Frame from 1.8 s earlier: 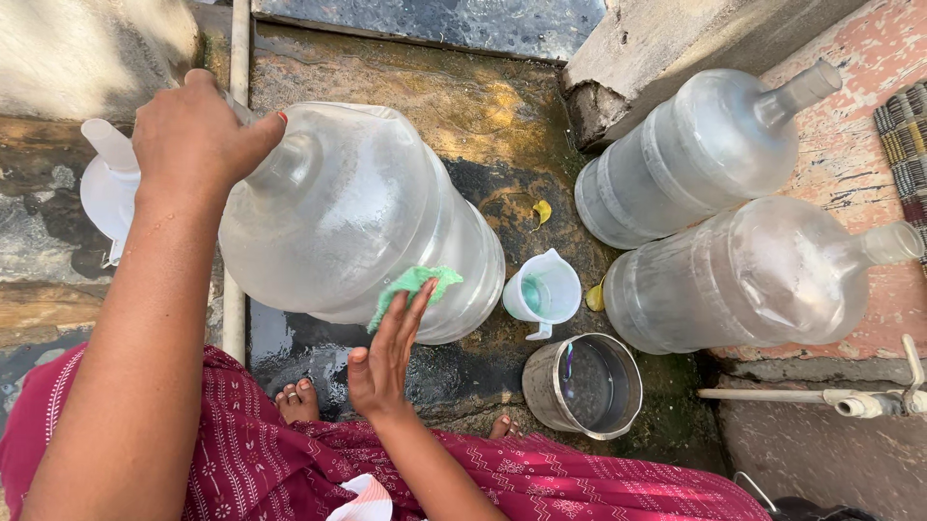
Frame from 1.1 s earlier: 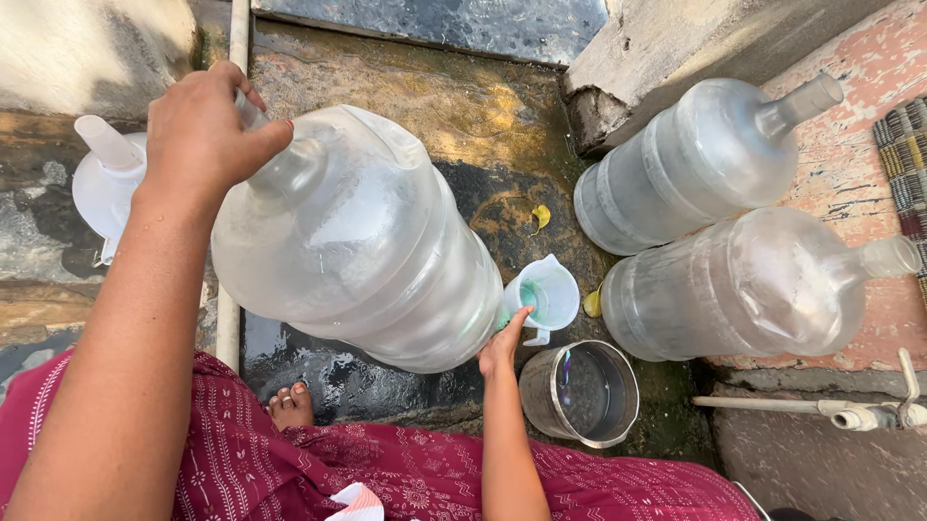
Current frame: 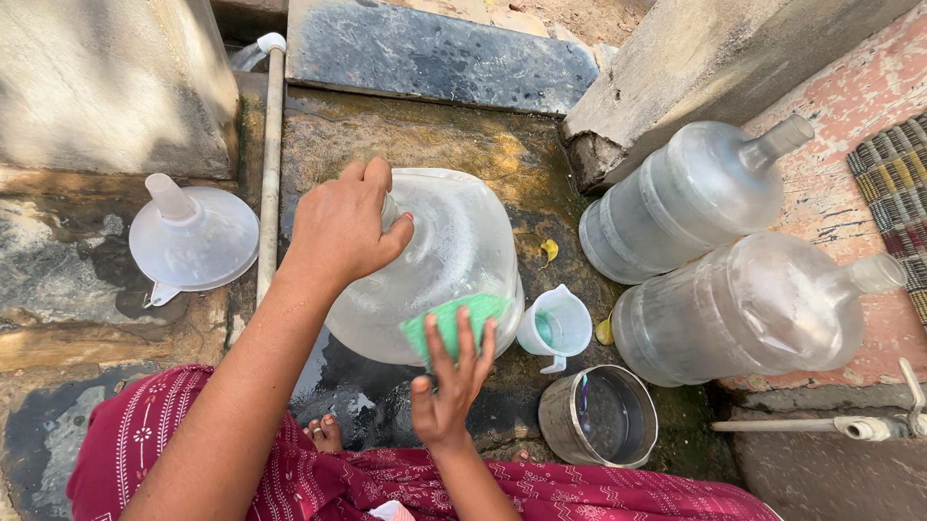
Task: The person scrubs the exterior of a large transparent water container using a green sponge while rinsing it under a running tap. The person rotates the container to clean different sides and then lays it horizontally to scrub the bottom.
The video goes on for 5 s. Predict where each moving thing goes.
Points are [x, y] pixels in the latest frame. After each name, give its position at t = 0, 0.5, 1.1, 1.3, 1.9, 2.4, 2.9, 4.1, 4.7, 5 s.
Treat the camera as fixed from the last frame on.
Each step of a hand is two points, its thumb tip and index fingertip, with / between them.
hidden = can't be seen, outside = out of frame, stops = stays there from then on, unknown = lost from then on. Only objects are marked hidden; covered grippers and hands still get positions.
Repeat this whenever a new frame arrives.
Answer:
large transparent water container: [427, 265] [447, 283] [449, 283] [453, 278] [460, 274] [428, 257] [408, 257] [377, 260] [365, 267] [363, 268]
green sponge: [452, 326] [510, 229] [515, 238] [517, 242] [448, 192] [508, 253] [450, 289] [431, 323] [463, 284] [453, 373]
left hand: [407, 218]/[379, 191] [473, 280]/[477, 245] [488, 315]/[491, 259] [511, 301]/[501, 248] [544, 297]/[519, 248] [479, 262]/[462, 213] [411, 252]/[411, 210] [286, 184]/[286, 152] [264, 198]/[274, 175] [256, 191]/[255, 184]
right hand: [427, 372]/[434, 314] [492, 247]/[512, 205] [486, 212]/[490, 184] [489, 277]/[503, 239] [383, 227]/[434, 181] [497, 274]/[513, 236] [414, 318]/[437, 268] [428, 339]/[453, 306] [482, 271]/[465, 263] [470, 331]/[445, 330]

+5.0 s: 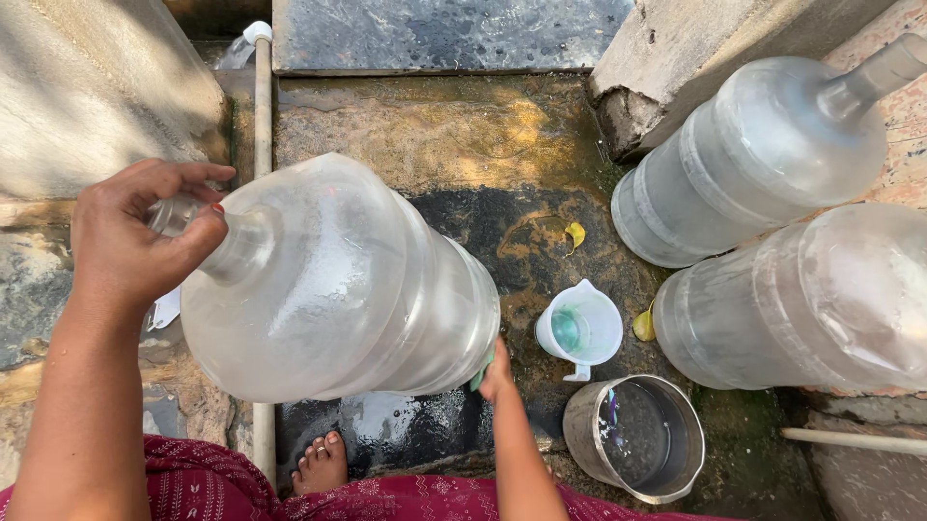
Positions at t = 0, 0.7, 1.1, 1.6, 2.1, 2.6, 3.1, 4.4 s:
large transparent water container: [345, 284] [362, 284] [367, 281] [370, 278] [371, 303] [382, 293] [395, 304] [413, 269]
green sponge: [482, 368] [485, 282] [440, 323] [498, 370] [527, 331] [441, 277] [466, 236] [410, 303]
left hand: [211, 213]/[212, 204] [239, 222]/[195, 183] [253, 214]/[211, 185] [259, 201]/[229, 179] [270, 221]/[221, 203] [287, 210]/[259, 202] [324, 207]/[301, 197] [389, 215]/[354, 196]
right hand: [497, 323]/[473, 321] [494, 292]/[493, 264] [433, 354]/[462, 296] [541, 338]/[514, 326] [552, 320]/[537, 306] [453, 306]/[458, 237] [493, 260]/[473, 209] [343, 337]/[376, 275]

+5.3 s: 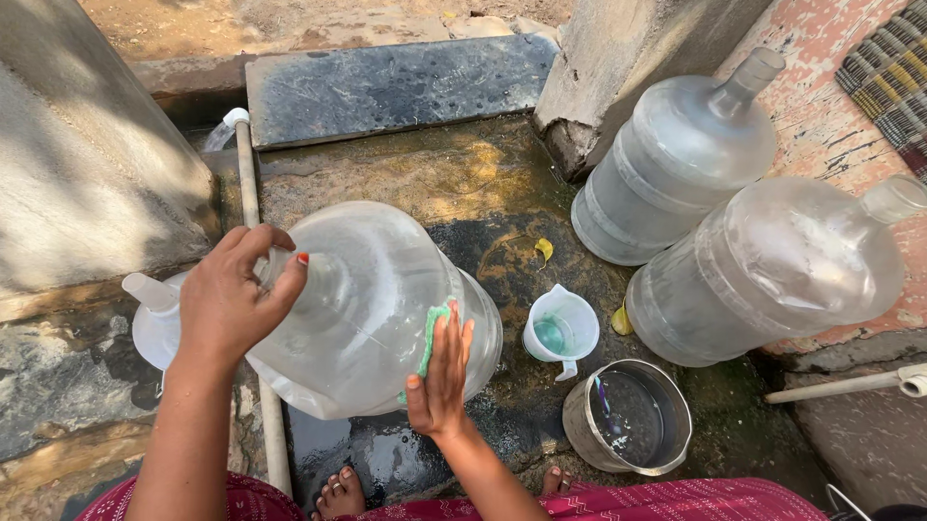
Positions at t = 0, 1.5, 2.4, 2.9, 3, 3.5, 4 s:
large transparent water container: [374, 310] [379, 326] [359, 328] [346, 320] [339, 323] [328, 324] [324, 322]
green sponge: [430, 340] hidden [496, 330] [471, 320] [475, 295] [459, 413] [459, 360]
left hand: [301, 263]/[288, 251] [292, 265]/[288, 253] [354, 258]/[318, 231] [422, 317]/[407, 280] [417, 329]/[403, 290] [402, 338]/[391, 298] [395, 333]/[384, 293]
right hand: [424, 373]/[449, 317] [502, 354]/[479, 362] [481, 322]/[510, 309] [456, 336]/[477, 305] [476, 293]/[477, 279] [457, 355]/[437, 356] [468, 327]/[436, 325]

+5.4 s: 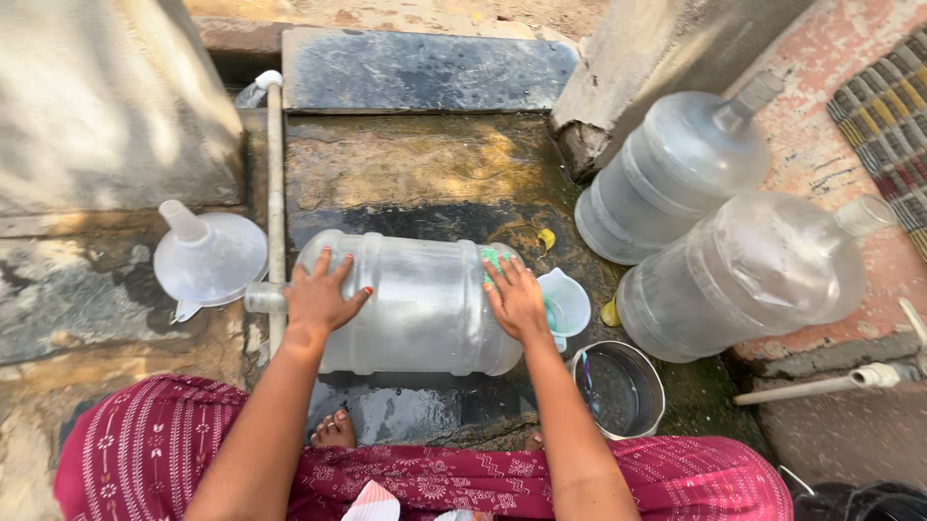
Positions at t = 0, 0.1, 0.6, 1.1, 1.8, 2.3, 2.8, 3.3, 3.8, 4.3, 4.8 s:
large transparent water container: [406, 304] [409, 308] [421, 310] [419, 307] [415, 291] [415, 313] [417, 311] [424, 311] [418, 310] [413, 307] [405, 299]
green sponge: [494, 262] [503, 258] [367, 269] [444, 269] [546, 313] [532, 274] [411, 268] [395, 260] [484, 279] [386, 338] [532, 312]
left hand: [375, 285]/[353, 247] [373, 289]/[353, 252] [349, 257]/[340, 242] [353, 248]/[339, 239] [339, 262]/[289, 262] [346, 266]/[294, 270] [344, 268]/[309, 255] [337, 268]/[316, 255] [320, 260]/[311, 254] [318, 256]/[307, 249] [287, 283]/[284, 278]
right hand: [482, 280]/[484, 250] [488, 270]/[500, 237] [342, 290]/[355, 253] [418, 285]/[449, 254] [547, 298]/[547, 296] [510, 267]/[536, 264] [397, 287]/[407, 261] [352, 260]/[361, 249] [454, 310]/[470, 276] [356, 392]/[370, 334] [517, 299]/[539, 297]

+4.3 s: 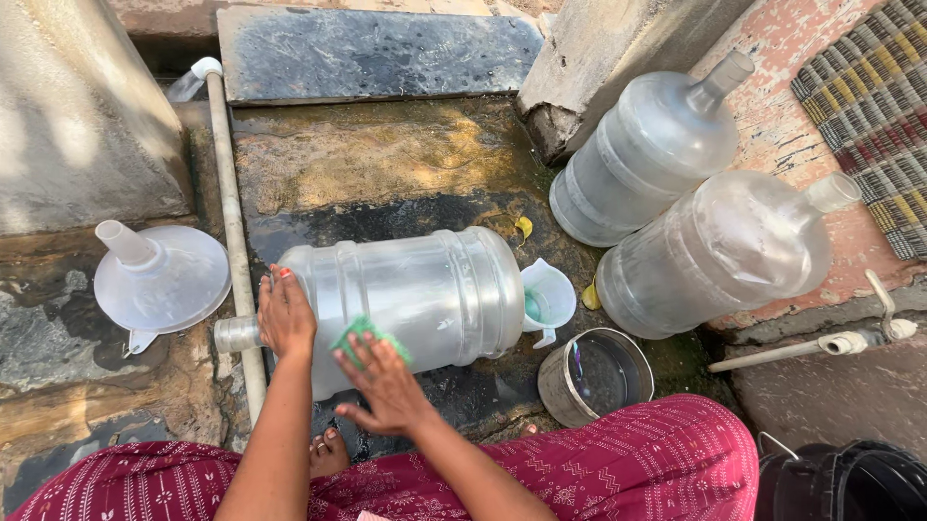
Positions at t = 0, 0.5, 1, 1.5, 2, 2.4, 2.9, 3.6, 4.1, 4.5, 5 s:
large transparent water container: [394, 308] [384, 300] [388, 319] [397, 312] [397, 312] [398, 312] [398, 305] [413, 313] [411, 317] [409, 311] [399, 314]
green sponge: [368, 343] [514, 301] [511, 274] [319, 329] [466, 308] [392, 317] [531, 299] [374, 312] [333, 261] [363, 311] [412, 316]
left hand: [288, 265]/[272, 257] [255, 297]/[249, 290] [296, 277]/[246, 291] [275, 277]/[273, 280] [277, 267]/[278, 274] [284, 271]/[280, 271] [281, 301]/[263, 310] [312, 277]/[293, 263] [276, 288]/[296, 276] [246, 285]/[284, 272] [249, 274]/[280, 271]
right hand: [343, 403]/[350, 341] [499, 290]/[519, 284] [496, 268]/[518, 267] [308, 393]/[314, 333] [414, 338]/[456, 297] [377, 353]/[397, 306] [500, 278]/[513, 278] [377, 326]/[373, 309] [327, 269]/[323, 253] [373, 338]/[367, 304] [394, 349]/[404, 309]

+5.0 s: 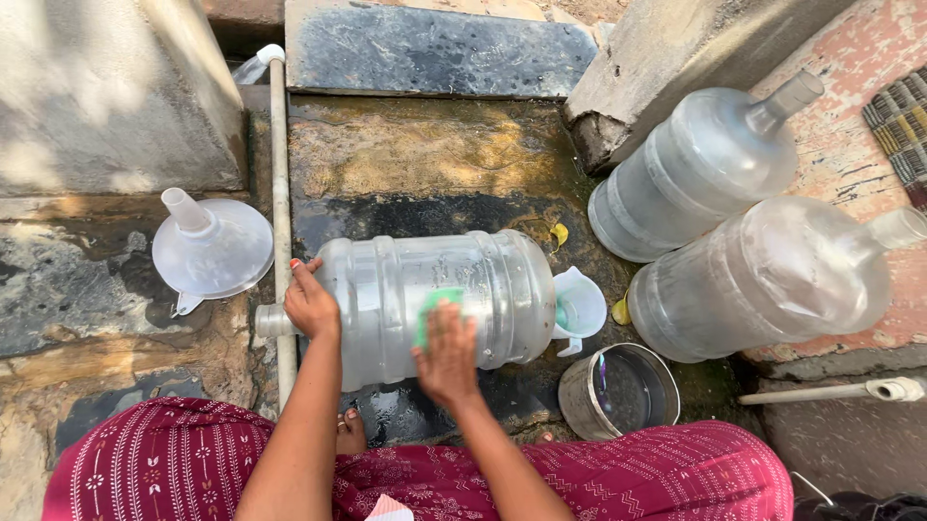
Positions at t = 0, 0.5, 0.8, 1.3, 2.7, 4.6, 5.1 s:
green sponge: [439, 311] [539, 298] [552, 317] [545, 285] [388, 294] [401, 291] [399, 290]
left hand: [290, 252]/[318, 253] [335, 270]/[322, 227] [320, 268]/[298, 274] [345, 269]/[306, 250] [380, 265]/[325, 241] [384, 268]/[335, 240] [385, 267]/[334, 240]
right hand: [418, 341]/[432, 303] [518, 308]/[545, 287] [559, 304]/[553, 301] [539, 274]/[553, 277] [396, 333]/[393, 299] outside unknown

